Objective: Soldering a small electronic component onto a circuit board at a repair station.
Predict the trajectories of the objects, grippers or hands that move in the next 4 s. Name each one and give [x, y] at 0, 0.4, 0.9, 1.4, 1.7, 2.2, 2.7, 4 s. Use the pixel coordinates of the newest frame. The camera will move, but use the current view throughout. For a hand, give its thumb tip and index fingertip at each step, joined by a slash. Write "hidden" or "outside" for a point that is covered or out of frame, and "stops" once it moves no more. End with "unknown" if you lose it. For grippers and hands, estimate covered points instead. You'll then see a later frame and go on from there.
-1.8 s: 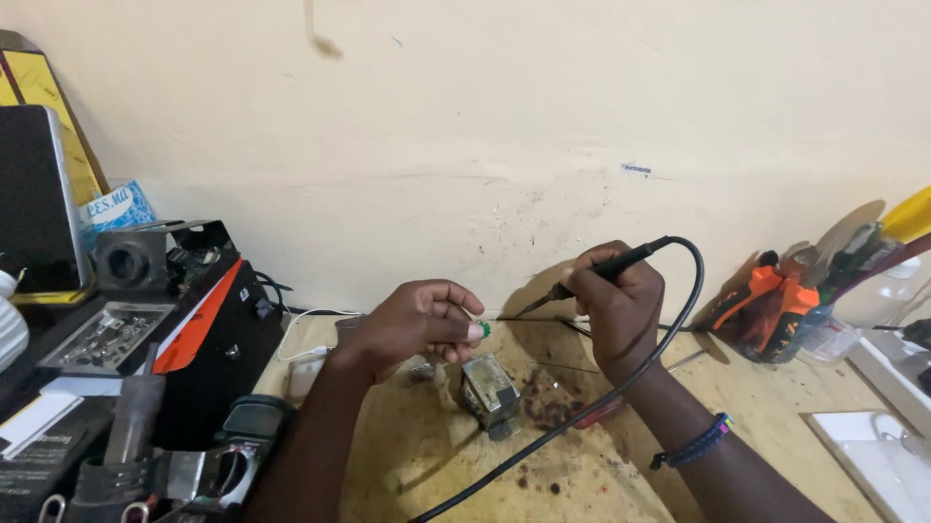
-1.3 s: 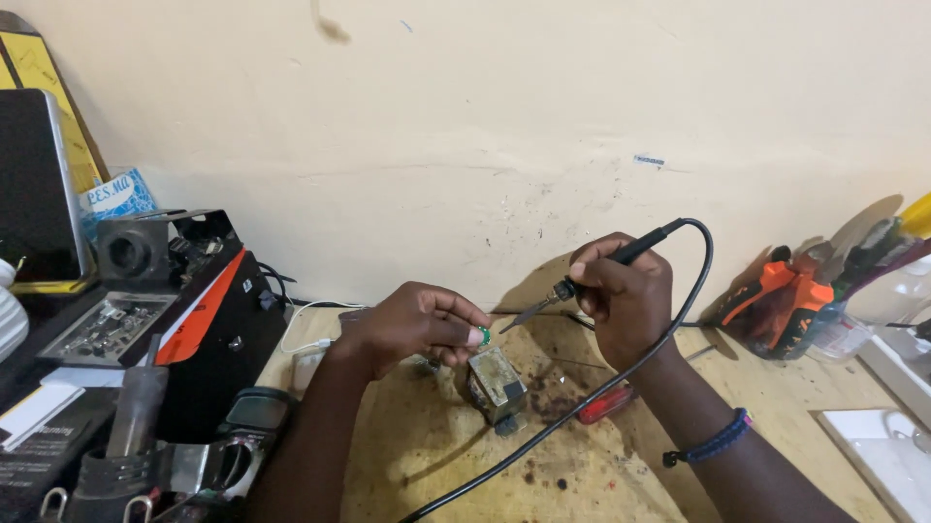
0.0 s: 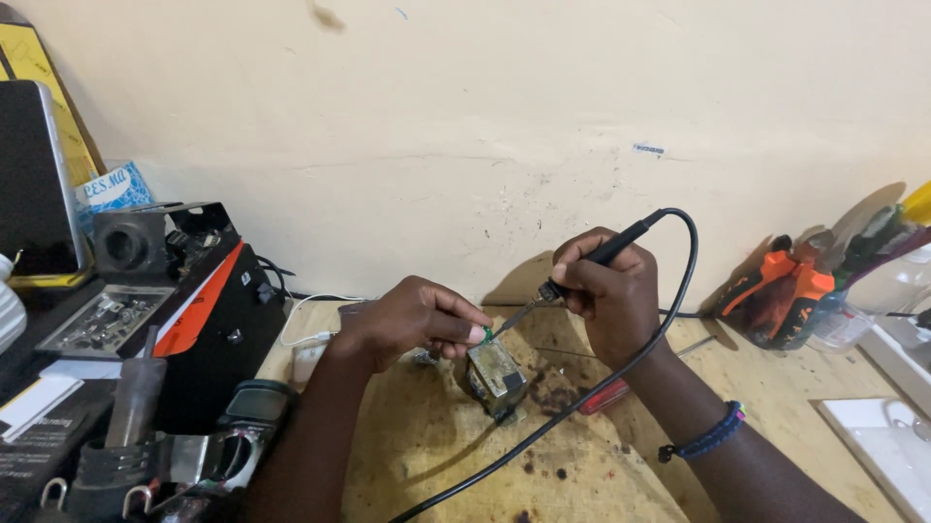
small round green circuit board: [486, 334] [485, 334] [485, 335] [486, 336] [485, 335] [484, 335] [485, 336] [486, 287]
left hand: [484, 336]/[491, 322] [483, 334]/[492, 321] [484, 336]/[491, 322] [483, 335]/[490, 323] [484, 336]/[491, 323] [484, 335]/[491, 322] [483, 337]/[490, 322] [483, 299]/[483, 278]

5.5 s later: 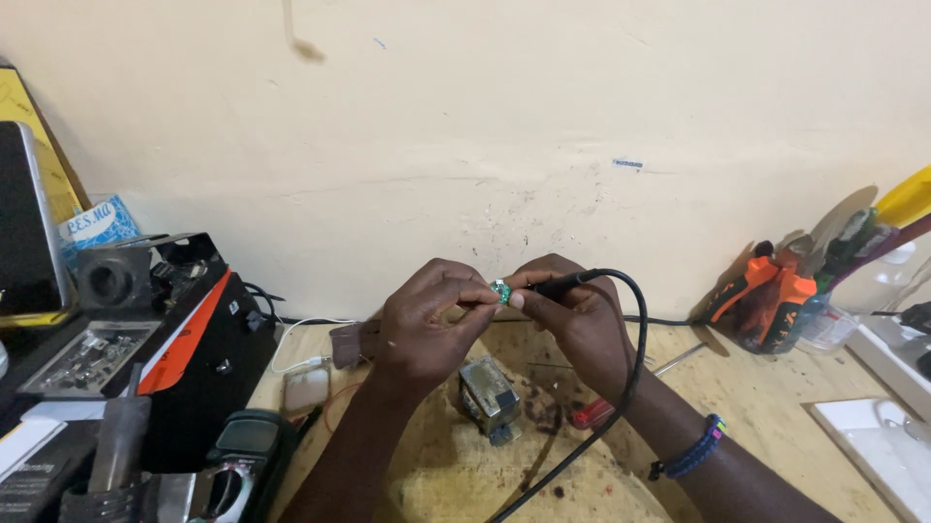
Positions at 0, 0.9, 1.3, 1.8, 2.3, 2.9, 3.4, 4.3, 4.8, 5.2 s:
black corded soldering iron: [550, 288] [552, 288] [552, 287] [573, 273] [577, 272] [396, 152] [291, 187] [96, 280] stops
small round green circuit board: [500, 291] [501, 292] [502, 291] [492, 334] [505, 333] [574, 334] [624, 335] [531, 294] stops
left hand: [496, 301]/[496, 293] [496, 300]/[498, 295] [496, 300]/[496, 292] [483, 331]/[490, 325] [496, 335]/[504, 328] [588, 335]/[592, 335] [586, 339]/[590, 336] [523, 305]/[528, 299] [525, 302]/[528, 289] [524, 303]/[527, 279]
right hand: [506, 289]/[502, 279] [506, 290]/[505, 280] [509, 292]/[506, 282] [558, 262]/[553, 263] [562, 254]/[559, 263] [355, 121]/[375, 157] [256, 190]/[284, 197] [546, 262]/[538, 254] [552, 304]/[541, 302] [542, 361]/[559, 345]

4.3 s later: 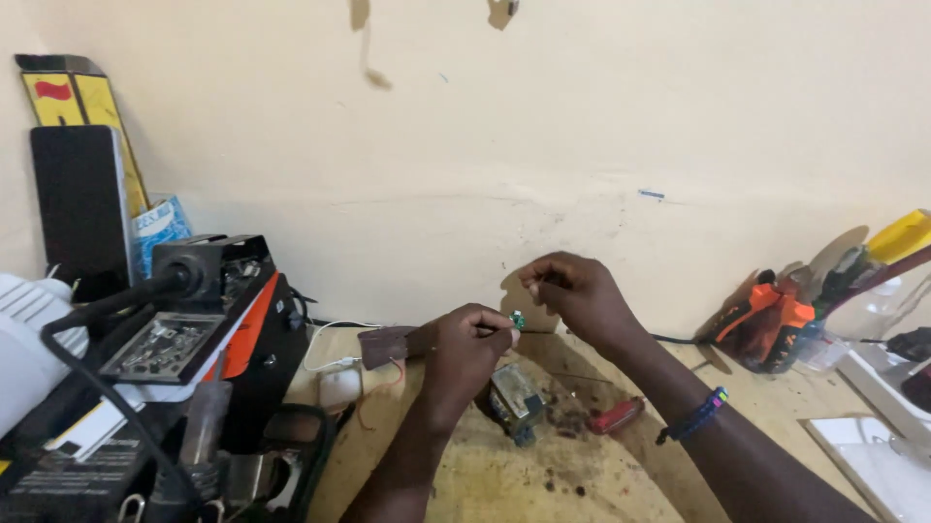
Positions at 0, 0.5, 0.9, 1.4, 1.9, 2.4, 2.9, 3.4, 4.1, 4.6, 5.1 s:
small round green circuit board: [516, 320] [516, 322] [511, 318] [501, 320] [495, 309] [499, 312] [511, 317] [522, 320] [514, 324] stops
thin metal wire: [588, 378] hidden hidden hidden hidden [530, 339] [543, 315] [576, 291] [559, 313] stops
left hand: [508, 331]/[514, 325] [511, 330]/[514, 317] [510, 332]/[513, 306] [507, 330]/[507, 311] [500, 320]/[496, 299] [501, 320]/[498, 301] [514, 329]/[518, 303] [527, 336]/[527, 304] [515, 334]/[526, 310] stops
right hand: [531, 290]/[523, 282] [537, 331]/[526, 329] [528, 385]/[544, 369] [541, 385]/[552, 378] [537, 386]/[545, 376] [538, 343]/[532, 334] [540, 323]/[532, 304] [561, 298]/[549, 298] [540, 317]/[542, 311] [538, 324]/[541, 318] [536, 327]/[539, 325]

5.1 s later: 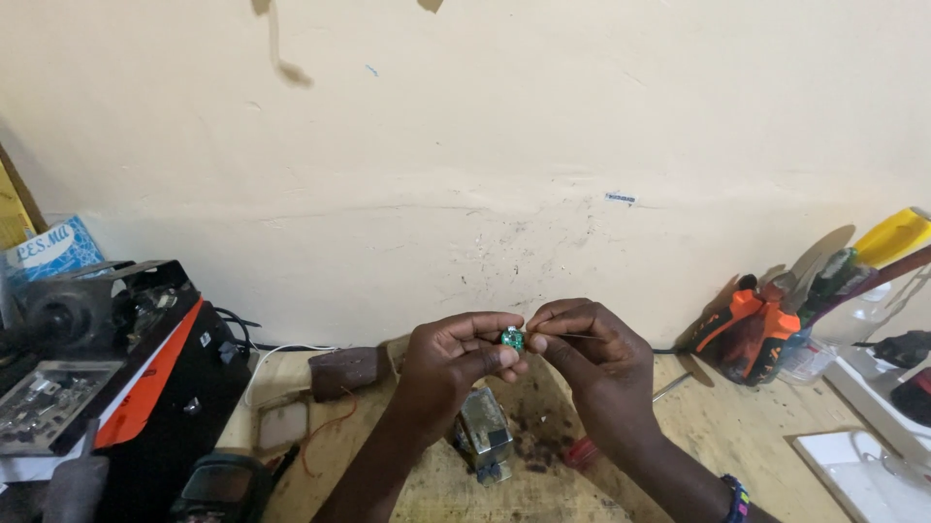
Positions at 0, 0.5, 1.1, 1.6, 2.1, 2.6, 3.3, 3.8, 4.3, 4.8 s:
thin metal wire: [561, 334] [560, 336] [558, 338] [558, 337] [560, 337] [559, 336] [557, 335] [556, 334] [558, 334] [540, 323]

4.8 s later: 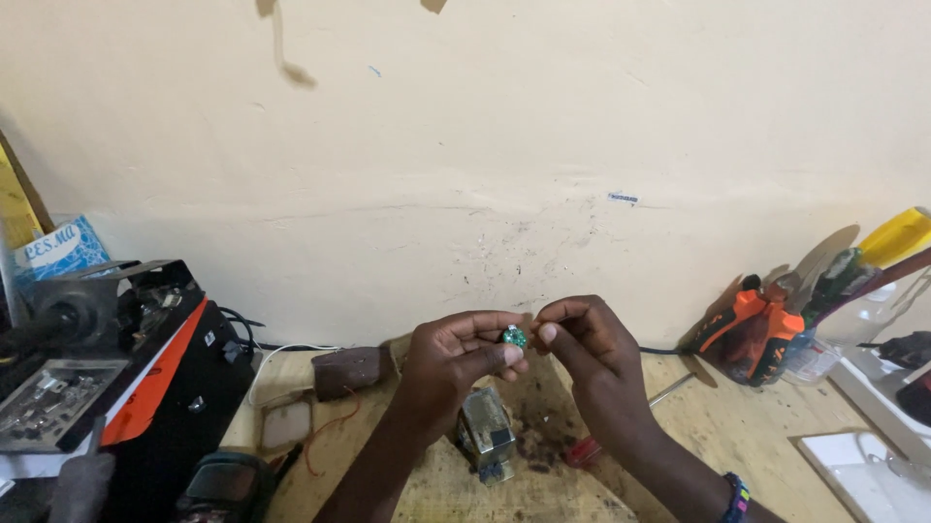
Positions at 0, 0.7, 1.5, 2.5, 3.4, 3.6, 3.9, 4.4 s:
thin metal wire: [543, 323] hidden hidden [528, 386] stops
right hand: [548, 327]/[543, 322] [533, 377]/[523, 382] [530, 339]/[520, 334] [526, 344]/[519, 346] [527, 345]/[519, 343] stops

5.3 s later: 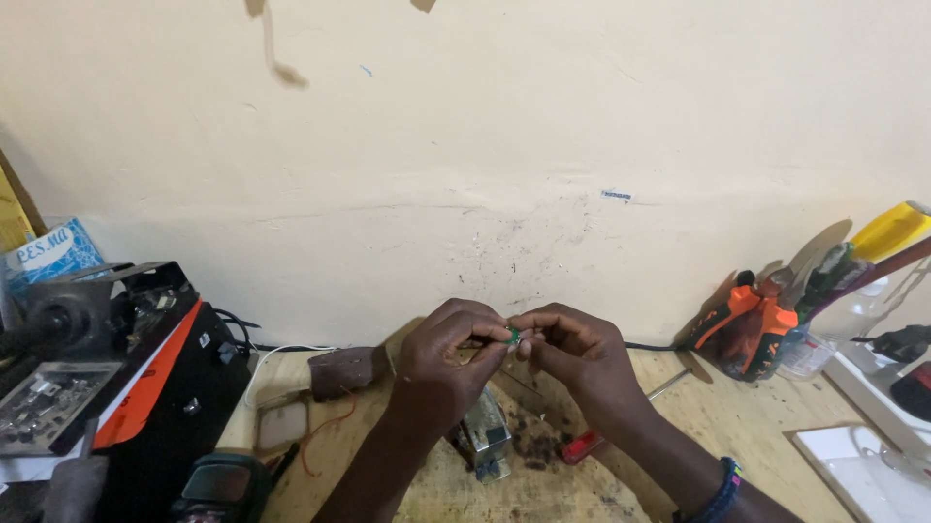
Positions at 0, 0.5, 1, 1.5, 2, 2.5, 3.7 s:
left hand: [515, 343]/[508, 338] [508, 343]/[505, 335] [507, 344]/[504, 335] [505, 345]/[506, 318] [508, 342]/[511, 318] [510, 358]/[515, 313] [519, 359]/[519, 324]

